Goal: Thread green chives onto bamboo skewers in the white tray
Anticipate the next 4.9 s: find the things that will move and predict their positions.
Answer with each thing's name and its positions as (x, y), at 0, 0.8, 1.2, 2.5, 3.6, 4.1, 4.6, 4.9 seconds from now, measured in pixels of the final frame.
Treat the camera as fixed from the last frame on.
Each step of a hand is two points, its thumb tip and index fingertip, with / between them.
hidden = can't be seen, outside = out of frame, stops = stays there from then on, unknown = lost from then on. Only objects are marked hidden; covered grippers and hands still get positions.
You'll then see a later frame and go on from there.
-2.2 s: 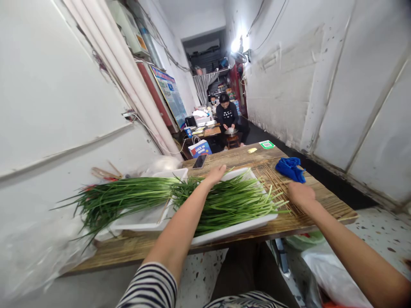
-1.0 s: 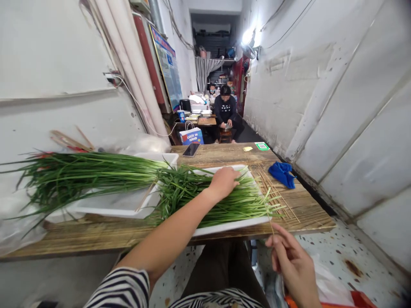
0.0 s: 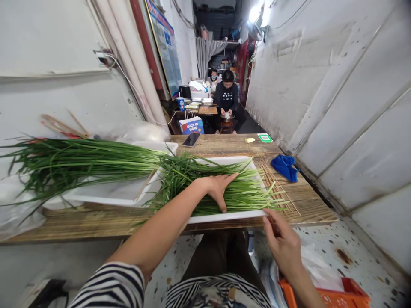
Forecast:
bamboo skewer: (268, 216) (271, 218) (286, 195) (269, 213) (270, 214) (287, 206) (289, 211) (260, 229)
left hand: (225, 214)/(239, 175) (230, 190)/(231, 165) (244, 178)/(250, 166) (248, 183)/(247, 188) (262, 194)/(261, 190) (260, 185)/(264, 184) (254, 175)/(257, 175) (256, 176)/(257, 178)
right hand: (266, 221)/(263, 211) (266, 221)/(264, 212) (278, 222)/(277, 203) (268, 224)/(266, 209) (271, 224)/(267, 213) (288, 224)/(284, 214) (298, 240)/(279, 237) (254, 229)/(252, 230)

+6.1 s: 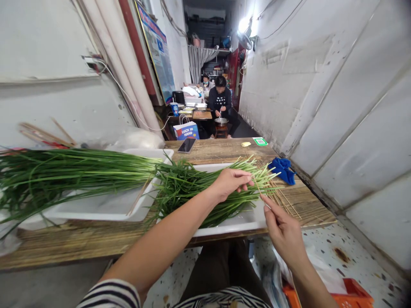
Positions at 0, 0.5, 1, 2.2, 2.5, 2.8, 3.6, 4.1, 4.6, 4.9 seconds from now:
bamboo skewer: (264, 203) (263, 202) (263, 202) (273, 217) stops
left hand: (252, 179)/(254, 178) (252, 177)/(254, 178) (251, 178)/(253, 179) (251, 182)/(253, 183) (251, 184)/(253, 183) (250, 182)/(253, 180) (252, 183)/(250, 186) (248, 179)/(253, 179) (254, 179)/(257, 179) (253, 178)/(257, 181)

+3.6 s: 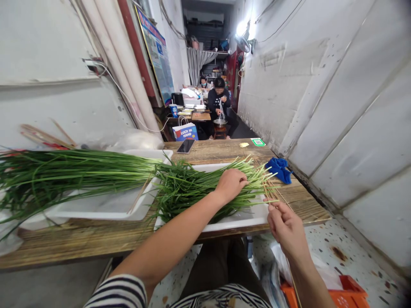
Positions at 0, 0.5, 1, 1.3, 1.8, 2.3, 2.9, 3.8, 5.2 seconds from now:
bamboo skewer: (272, 216) (272, 217) (271, 216) (270, 215) (270, 215) (270, 215) (265, 201) (272, 222) (270, 215)
left hand: (249, 182)/(247, 184) (245, 178)/(249, 178) (250, 178)/(254, 177) (250, 177)/(253, 180) (250, 178)/(252, 182) (250, 179)/(253, 183) (251, 179)/(254, 178) (252, 191)/(253, 195) (257, 178)/(259, 178)
right hand: (268, 205)/(263, 204) (268, 205)/(262, 204) (265, 205)/(259, 204) (265, 205)/(259, 204) (264, 205)/(258, 205) (264, 206)/(258, 204) (264, 195)/(260, 198) (270, 217)/(266, 212) (267, 207)/(261, 204)

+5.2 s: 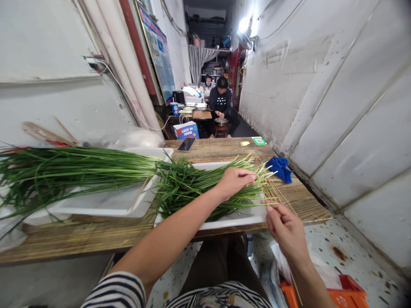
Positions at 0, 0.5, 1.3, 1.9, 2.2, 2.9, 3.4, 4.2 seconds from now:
left hand: (257, 177)/(259, 177) (256, 177)/(258, 179) (258, 187)/(261, 190) (246, 179)/(248, 178) (248, 179)/(250, 176) (247, 173)/(250, 174) (244, 172)/(249, 166) (249, 180)/(250, 180)
right hand: (267, 206)/(261, 203) (267, 206)/(261, 204) (267, 205)/(264, 208) (269, 204)/(264, 202) (267, 203)/(265, 207) (266, 202)/(268, 211) stops

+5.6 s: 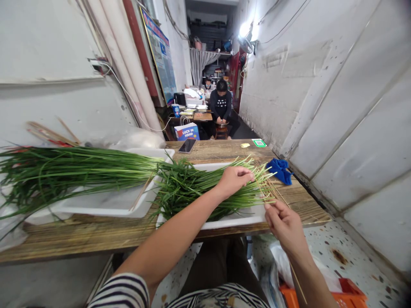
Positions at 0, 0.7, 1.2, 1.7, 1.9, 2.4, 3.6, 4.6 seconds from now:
left hand: (254, 176)/(255, 180) (255, 176)/(256, 180) (256, 178)/(256, 181) (258, 187)/(259, 186) (255, 180)/(255, 181) (257, 177)/(258, 176) (258, 174)/(259, 179) (260, 184)/(262, 187)

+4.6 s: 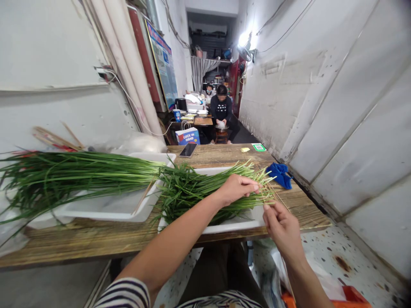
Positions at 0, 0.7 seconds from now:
left hand: (260, 188)/(262, 191) (254, 184)/(255, 171)
right hand: (265, 204)/(263, 211) (265, 205)/(262, 198)

